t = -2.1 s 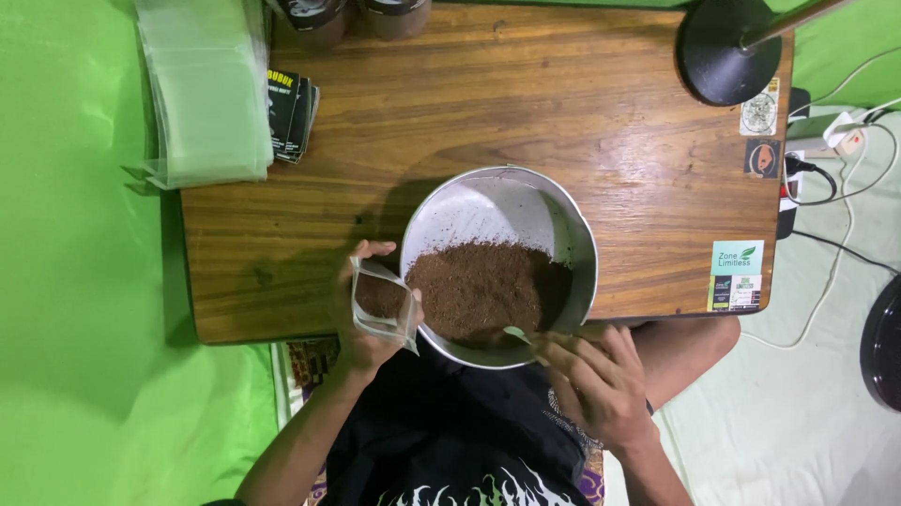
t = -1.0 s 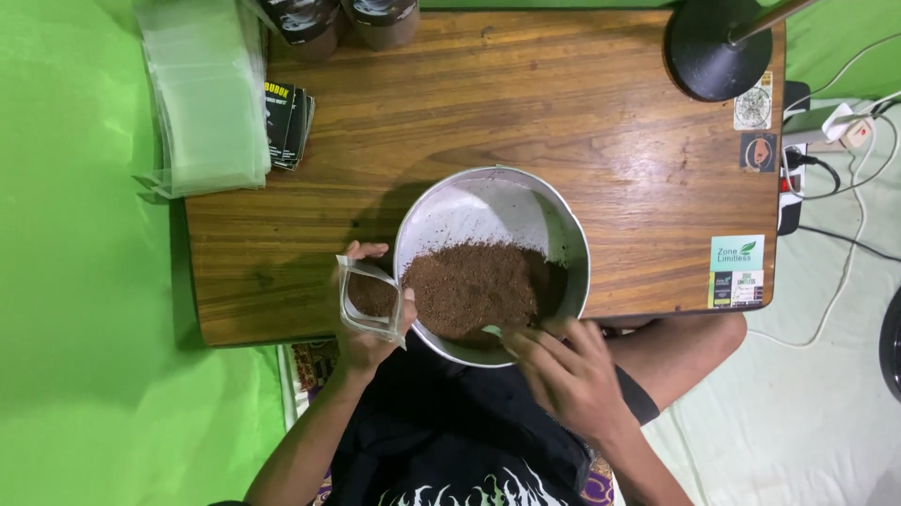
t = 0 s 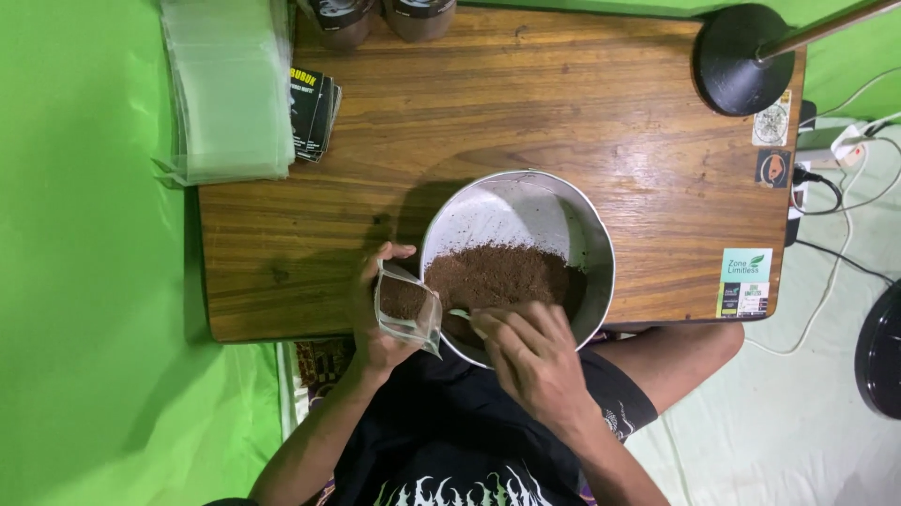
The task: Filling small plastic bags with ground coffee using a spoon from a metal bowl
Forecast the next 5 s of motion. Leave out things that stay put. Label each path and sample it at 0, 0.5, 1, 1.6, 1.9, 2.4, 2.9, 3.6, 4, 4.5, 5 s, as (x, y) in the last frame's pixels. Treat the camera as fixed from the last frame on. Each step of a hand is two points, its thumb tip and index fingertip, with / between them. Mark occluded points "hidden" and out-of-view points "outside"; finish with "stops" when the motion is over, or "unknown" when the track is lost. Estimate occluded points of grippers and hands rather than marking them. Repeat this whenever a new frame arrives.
small white plastic spoon: (469, 316) (497, 317) (530, 309) (498, 339) (549, 302) (572, 301) (552, 296) (520, 319) (525, 301) (577, 306) (553, 298)
clear zip pouch with black coffee label: (405, 305) (403, 307) (404, 308) (464, 324) (404, 306) (432, 309) (424, 306) (458, 307) (409, 291) (432, 305) (417, 310)
left hand: (440, 296)/(385, 249) (448, 306)/(388, 248) (435, 330)/(381, 266) (464, 365)/(458, 282) (441, 340)/(393, 260) (450, 364)/(410, 261) (447, 348)/(407, 256) (468, 358)/(442, 259) (439, 335)/(387, 246) (446, 354)/(407, 259) (448, 352)/(406, 260)
right hand: (486, 331)/(475, 315) (521, 331)/(520, 319) (549, 317)/(560, 300) (535, 351)/(535, 348) (584, 310)/(581, 307) (621, 316)/(628, 303) (584, 311)/(589, 291) (562, 331)/(559, 320) (543, 311)/(547, 292) (620, 320)/(632, 305) (591, 314)/(602, 299)

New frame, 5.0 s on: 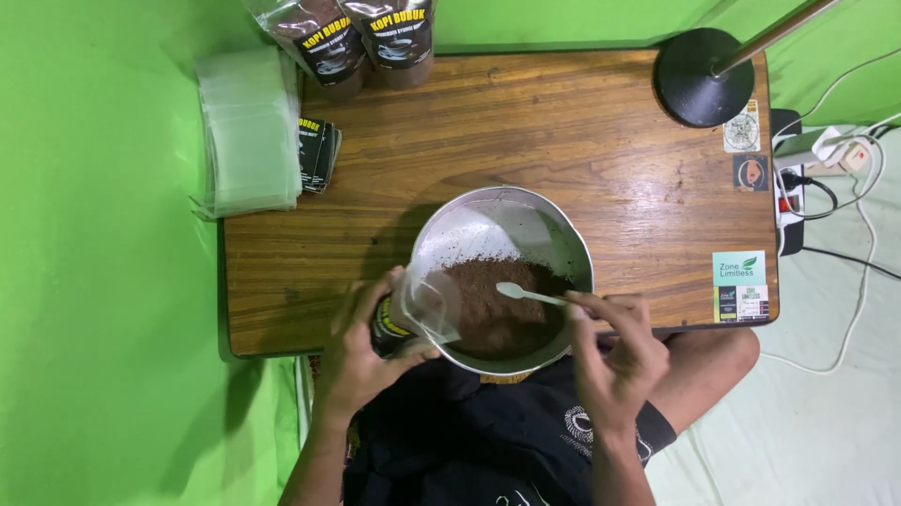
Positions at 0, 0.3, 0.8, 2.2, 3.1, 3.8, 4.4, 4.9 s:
small white plastic spoon: (532, 295) (500, 304) (480, 316) (559, 306) (556, 339) hidden hidden hidden
clear zip pouch with black coffee label: (411, 313) (379, 307) (453, 320) (425, 314) (578, 416) (677, 326) (694, 317) (687, 319)
left hand: (442, 353)/(399, 268) (415, 350)/(361, 268) (471, 374)/(437, 271) (453, 363)/(413, 272) (579, 482)/(551, 384) (631, 301)/(645, 305) (673, 303)/(693, 298) (662, 301)/(677, 298)
right hand: (570, 309)/(577, 294) (513, 317)/(519, 307) (514, 338)/(517, 325) (594, 324)/(609, 304) (611, 448)/(613, 443) (723, 340)/(711, 331) (710, 337)/(715, 319) (703, 337)/(710, 320)

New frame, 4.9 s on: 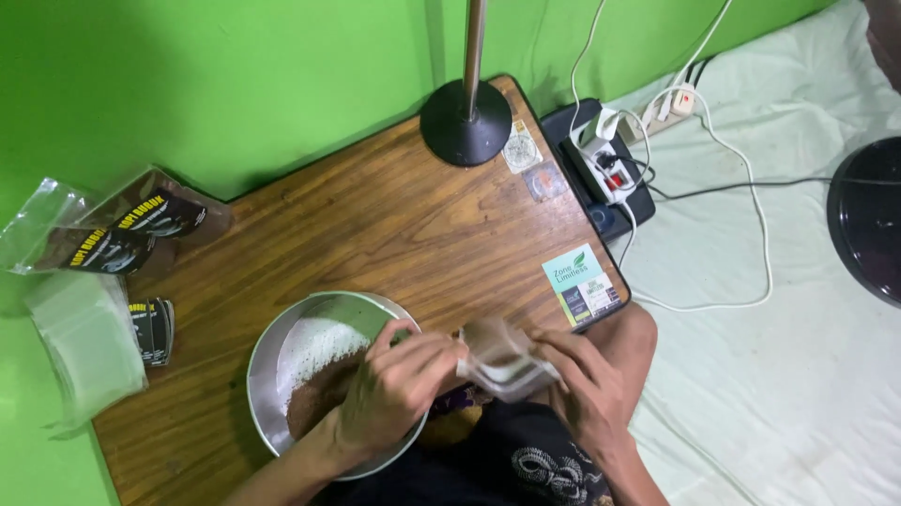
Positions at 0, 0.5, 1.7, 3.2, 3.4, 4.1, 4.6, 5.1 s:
left hand: (460, 359)/(464, 354) (448, 355)/(463, 348) (455, 365)/(469, 355) (470, 376)/(485, 355) (466, 377)/(485, 354) (461, 374)/(480, 355) (483, 383)/(498, 350) (476, 370)/(480, 311)
right hand: (542, 361)/(535, 345) (549, 357)/(539, 342) (560, 444)/(506, 334) (527, 415)/(520, 313) (528, 396)/(585, 281) (502, 397)/(496, 347) (512, 392)/(504, 348) (512, 383)/(501, 342)

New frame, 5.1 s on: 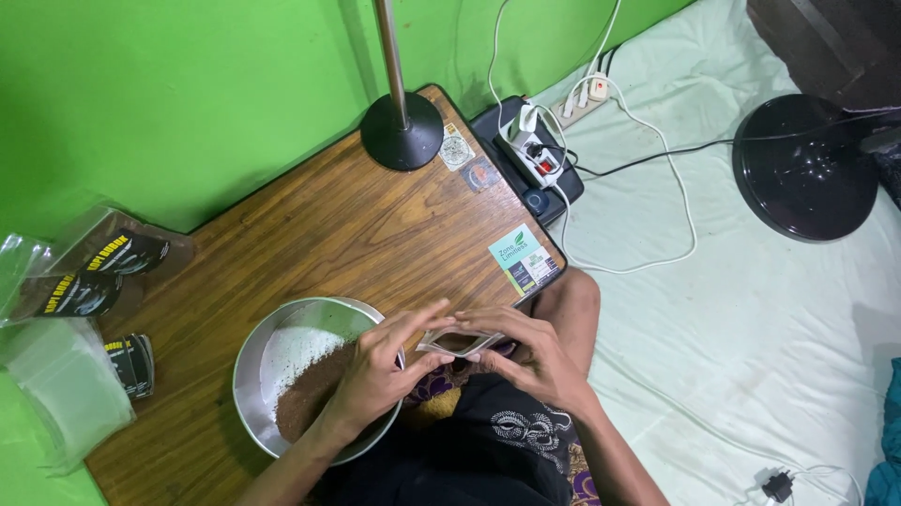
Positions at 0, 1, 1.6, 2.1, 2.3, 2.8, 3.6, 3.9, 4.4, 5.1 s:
clear zip pouch with black coffee label: (458, 343) (461, 342) (464, 332) (462, 336) (463, 344) (472, 330) (469, 329) (466, 335) (462, 338) (454, 332)
left hand: (447, 357)/(442, 302) (450, 356)/(453, 322) (436, 339)/(445, 323) (417, 345)/(429, 342) (428, 356)/(434, 351) (430, 345)/(438, 336) (417, 341)/(436, 333) (409, 350)/(432, 333) (413, 353)/(428, 345) (393, 344)/(415, 334)
right hand: (475, 361)/(462, 327) (468, 365)/(461, 321) (476, 346)/(469, 315) (504, 333)/(494, 321) (507, 346)/(494, 335) (516, 337)/(503, 323) (507, 330)/(499, 316) (506, 330)/(497, 320) (509, 338)/(500, 330) (500, 336)/(489, 321)

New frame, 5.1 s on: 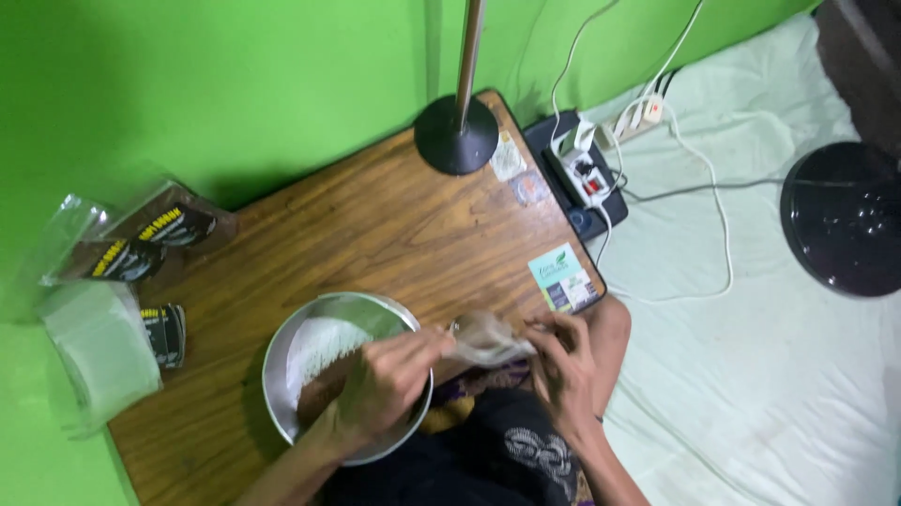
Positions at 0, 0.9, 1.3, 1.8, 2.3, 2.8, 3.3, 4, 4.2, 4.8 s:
clear zip pouch with black coffee label: (487, 340) (487, 354) (475, 355) (412, 399) (222, 498) (281, 439) (325, 411) (281, 483) (279, 488) (256, 497)
left hand: (427, 345)/(451, 339) (452, 358)/(451, 348) (468, 403)/(462, 362) (398, 451)/(383, 398) outside/(235, 458) (252, 493)/(300, 447) (307, 457)/(297, 401) (240, 497)/(261, 496) (230, 499)/(247, 496) (242, 497)/outside
right hand: (530, 350)/(523, 333) (509, 374)/(502, 367) (504, 368)/(488, 370) (436, 426)/(425, 398) outside/(270, 504) outside outside (307, 478)/(311, 480) (312, 468)/(318, 473) outside/(292, 483)

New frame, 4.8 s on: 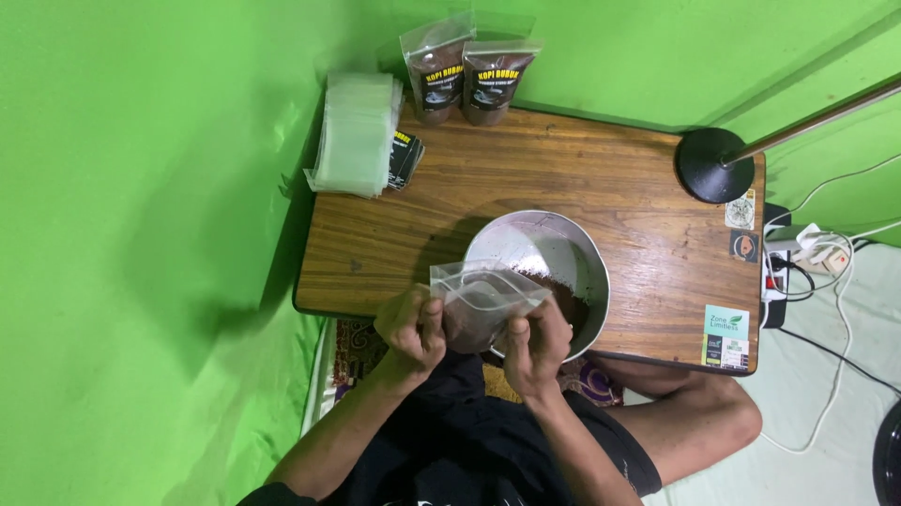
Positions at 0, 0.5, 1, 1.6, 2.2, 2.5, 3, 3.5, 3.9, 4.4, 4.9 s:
clear zip pouch with black coffee label: (480, 306) (476, 351) (476, 364) (482, 355) (468, 345) (467, 342) (483, 320) (482, 295) (458, 323) (462, 316) (435, 291)
left hand: (437, 304)/(443, 294) (435, 343)/(443, 341) (438, 332)/(432, 343) (452, 335)/(445, 341) (444, 352)/(431, 336) (435, 327)/(431, 334) (476, 359)/(479, 247) (488, 323)/(466, 268) (488, 363)/(460, 267) (477, 328)/(462, 269) (472, 304)/(428, 253)
right hand: (519, 320)/(505, 315) (504, 345)/(498, 348) (515, 374)/(504, 354) (516, 361)/(508, 345) (492, 335)/(503, 338) (480, 329)/(498, 334) (527, 334)/(514, 321) (481, 311)/(480, 278) (473, 324)/(465, 306) (500, 339)/(488, 325) (562, 329)/(576, 316)

